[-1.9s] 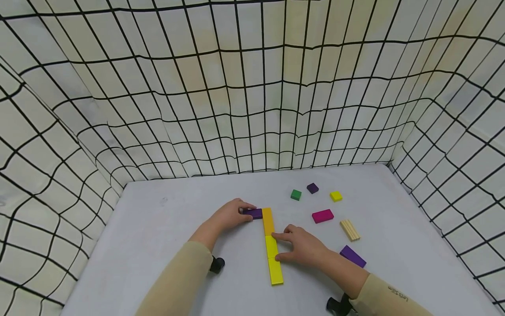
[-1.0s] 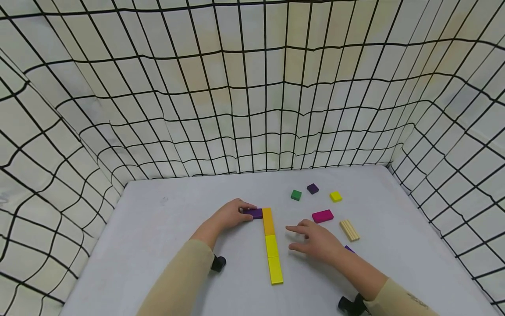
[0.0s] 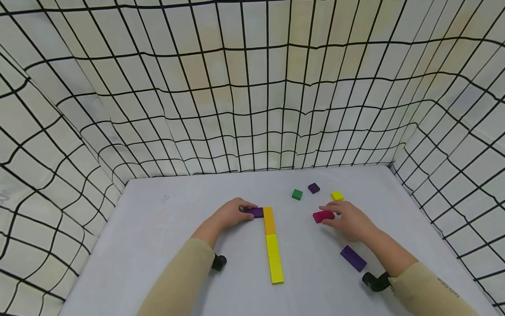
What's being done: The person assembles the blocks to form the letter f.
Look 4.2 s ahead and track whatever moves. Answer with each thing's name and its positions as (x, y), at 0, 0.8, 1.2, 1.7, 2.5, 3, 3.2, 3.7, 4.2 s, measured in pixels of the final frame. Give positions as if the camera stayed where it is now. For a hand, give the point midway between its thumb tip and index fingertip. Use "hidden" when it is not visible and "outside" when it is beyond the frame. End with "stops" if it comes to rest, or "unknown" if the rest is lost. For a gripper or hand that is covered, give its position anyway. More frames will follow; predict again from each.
magenta rectangular block: (324, 215) (323, 216) (323, 216) (313, 213) (288, 210) (282, 210) stops
right hand: (311, 215) (311, 216) (311, 216) (302, 212) (277, 210) (271, 210) stops

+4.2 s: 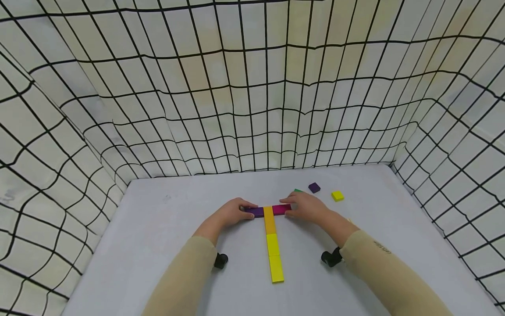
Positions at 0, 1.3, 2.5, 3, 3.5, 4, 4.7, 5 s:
purple rectangular block: (353, 257) (353, 257) (353, 257) (353, 257) (352, 255) (348, 244) (320, 220) (306, 208)
right hand: (272, 209) (324, 218) (334, 251) (334, 253) (334, 247) (331, 235) (307, 211) (295, 200)

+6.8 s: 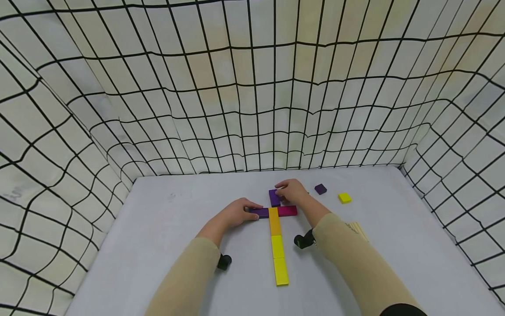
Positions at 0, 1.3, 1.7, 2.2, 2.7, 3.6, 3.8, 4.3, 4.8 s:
right hand: (266, 190) (263, 196) (261, 196) (261, 198) (262, 198) (271, 195) (278, 197) (308, 204) (335, 216)

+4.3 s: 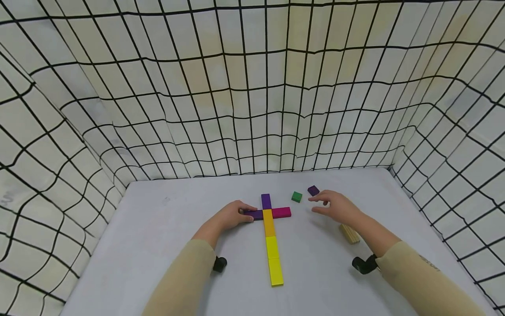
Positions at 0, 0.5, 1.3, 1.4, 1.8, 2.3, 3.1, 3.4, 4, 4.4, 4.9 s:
natural wood rectangular block: (350, 233) (350, 233) (350, 232) (350, 232) (350, 233) (350, 232) (333, 213) (319, 202) (287, 187) (279, 188) (278, 189)
right hand: (301, 205) (328, 217) (336, 230) (336, 230) (336, 231) (337, 226) (322, 206) (308, 195) (278, 181) (270, 182) (269, 184)

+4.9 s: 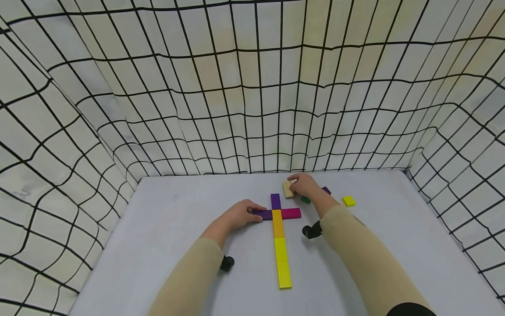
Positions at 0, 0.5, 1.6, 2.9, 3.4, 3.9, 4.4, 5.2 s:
natural wood rectangular block: (288, 189) (287, 190) (286, 188) (278, 186) stops
right hand: (279, 183) (278, 184) (277, 188) (268, 185) (267, 186) unknown

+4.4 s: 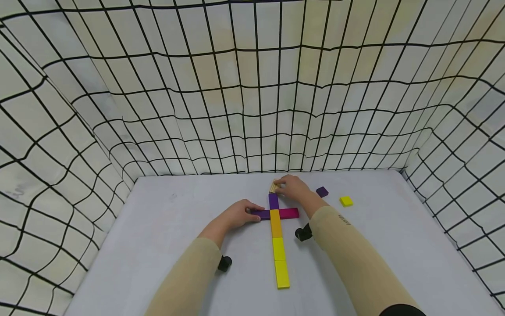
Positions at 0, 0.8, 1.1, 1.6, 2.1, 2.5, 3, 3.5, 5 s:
small green square block: (304, 200) (304, 200) (304, 200) (304, 200) (305, 198) (305, 197) (300, 191) (294, 185) (285, 179)
right hand: (265, 187) (274, 184) (284, 188) (294, 198) (295, 199) (296, 197) (291, 190) (285, 184) (277, 179)

